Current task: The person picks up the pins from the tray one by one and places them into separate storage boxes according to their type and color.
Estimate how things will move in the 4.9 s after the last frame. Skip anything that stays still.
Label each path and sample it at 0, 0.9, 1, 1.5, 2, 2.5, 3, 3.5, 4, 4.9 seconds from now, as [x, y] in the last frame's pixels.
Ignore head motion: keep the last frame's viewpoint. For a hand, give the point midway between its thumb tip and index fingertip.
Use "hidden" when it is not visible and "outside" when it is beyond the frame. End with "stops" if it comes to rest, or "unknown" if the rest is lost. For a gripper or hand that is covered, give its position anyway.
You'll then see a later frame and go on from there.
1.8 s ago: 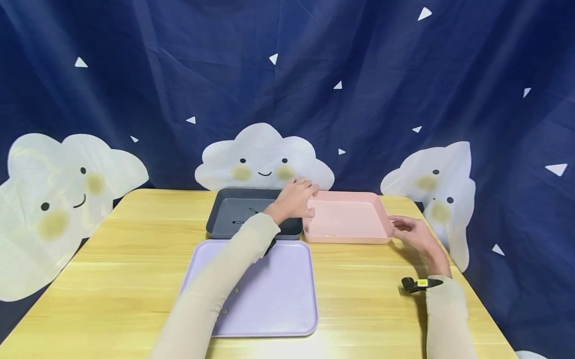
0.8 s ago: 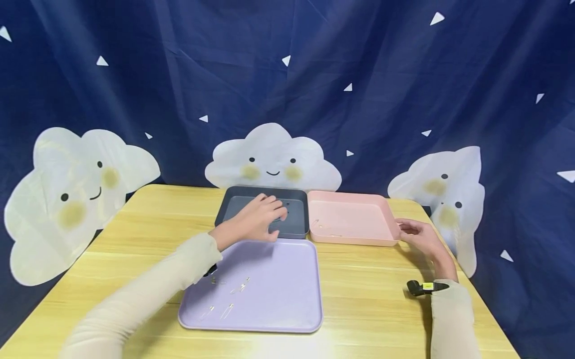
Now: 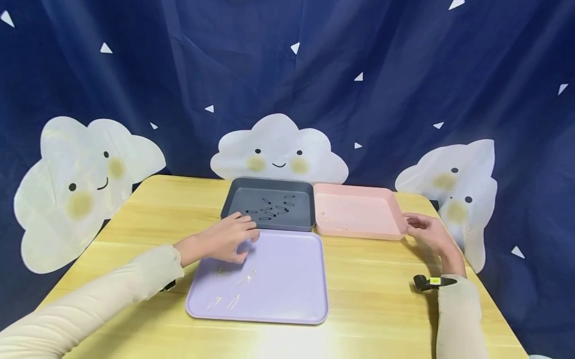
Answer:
gold safety pin: [242, 279] hidden hidden hidden hidden hidden hidden hidden hidden [269, 254]
gold safety pin: [250, 276] [250, 276] [250, 276] [251, 277] [254, 274] [257, 271] [260, 271] [264, 270] [267, 270] [271, 274]
left hand: [247, 249] [253, 273] [251, 274] [249, 273] [250, 270] [251, 268] [250, 266] [253, 263] [254, 262] [262, 254]

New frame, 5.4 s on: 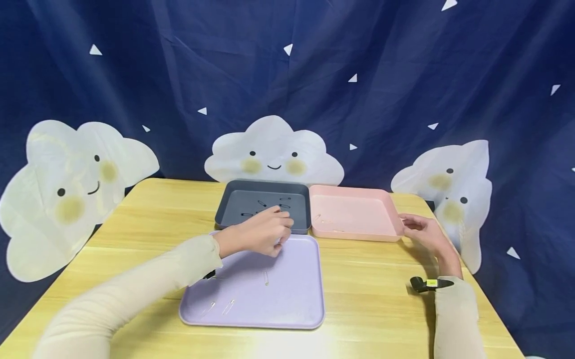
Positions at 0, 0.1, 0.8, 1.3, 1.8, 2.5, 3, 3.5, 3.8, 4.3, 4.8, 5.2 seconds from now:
gold safety pin: [281, 245] [285, 240] [313, 222] [318, 217] hidden hidden hidden hidden hidden hidden [321, 218] [321, 218]
left hand: [277, 246] [282, 242] [305, 221] [315, 216] [324, 209] [326, 208] [325, 210] [326, 212] [327, 211] [323, 208] [305, 210] [277, 224]

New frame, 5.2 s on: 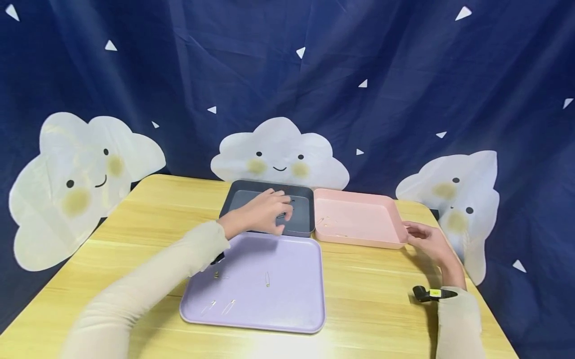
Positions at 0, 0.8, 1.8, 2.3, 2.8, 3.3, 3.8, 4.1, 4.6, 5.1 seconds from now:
gold safety pin: [217, 276] [217, 276] [224, 275] [228, 274] [233, 272] [250, 265] [266, 252] [276, 246] [309, 226] [335, 209]
left hand: [282, 225] [231, 261] [219, 275] [225, 274] [230, 272] [247, 265] [263, 255] [272, 248] [304, 226] [332, 210]

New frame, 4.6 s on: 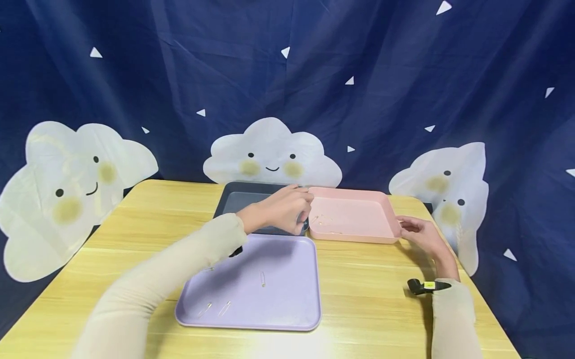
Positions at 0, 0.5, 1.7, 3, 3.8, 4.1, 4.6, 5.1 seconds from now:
gold safety pin: [301, 224] [327, 207] hidden hidden [340, 226] stops
left hand: [296, 225] [324, 208] [346, 213] [343, 215] [328, 215] [313, 223] [276, 249] [257, 273]

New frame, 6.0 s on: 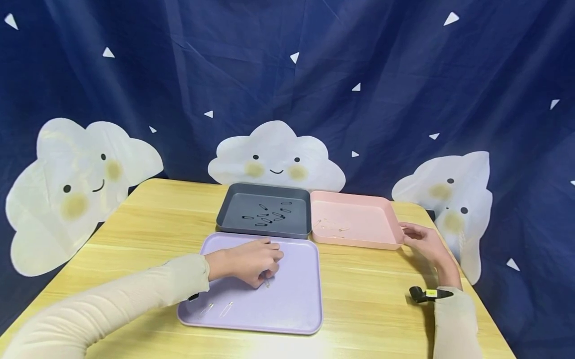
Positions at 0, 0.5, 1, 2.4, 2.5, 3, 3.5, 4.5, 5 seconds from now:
gold safety pin: [267, 282] [269, 281] [269, 280] [296, 240] [299, 232] [314, 216] [336, 203] [352, 202] [349, 205]
left hand: [260, 280] [260, 280] [259, 281] [284, 239] [287, 233] [306, 213] [330, 199] [344, 205] [341, 206]

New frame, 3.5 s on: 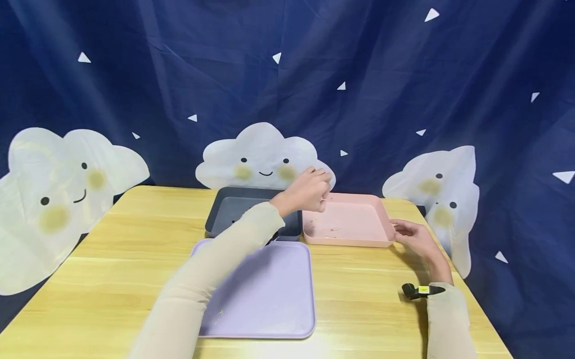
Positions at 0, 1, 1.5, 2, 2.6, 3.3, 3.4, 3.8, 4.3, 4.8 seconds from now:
gold safety pin: [325, 203] [342, 202] [339, 205] hidden hidden [322, 216] stops
left hand: [319, 200] [334, 204] [331, 206] [331, 206] [328, 205] [294, 212] [289, 215] [258, 233] [216, 257] [198, 277]

